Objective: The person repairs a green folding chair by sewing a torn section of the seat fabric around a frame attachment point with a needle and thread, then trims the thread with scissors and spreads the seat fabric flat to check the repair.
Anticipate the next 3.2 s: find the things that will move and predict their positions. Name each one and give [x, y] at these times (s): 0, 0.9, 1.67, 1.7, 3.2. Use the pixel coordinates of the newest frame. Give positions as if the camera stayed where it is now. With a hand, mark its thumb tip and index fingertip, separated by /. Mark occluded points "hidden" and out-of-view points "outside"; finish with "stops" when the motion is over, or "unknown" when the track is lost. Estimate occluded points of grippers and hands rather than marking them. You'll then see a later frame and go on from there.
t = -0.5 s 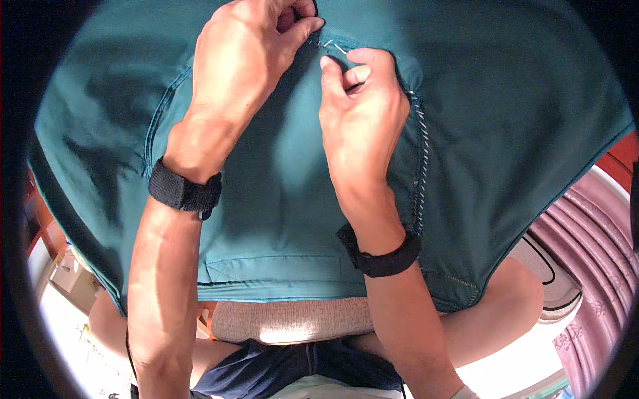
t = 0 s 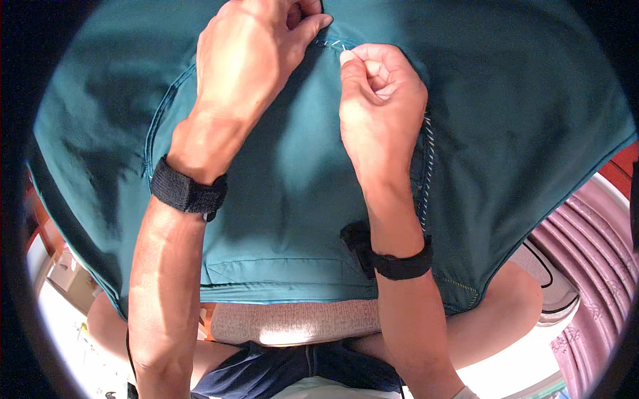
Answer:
green chair seat fabric: [318, 105] [310, 103] [309, 97] [314, 96] [289, 81]
left hand: [325, 18]/[308, 14] [294, 111]/[299, 63] [295, 108]/[294, 61] [298, 107]/[298, 60] [283, 210]/[276, 170]
right hand: [346, 55]/[347, 60] [286, 122]/[318, 74] [283, 115]/[350, 69] [284, 114]/[351, 67] [289, 216]/[284, 170]

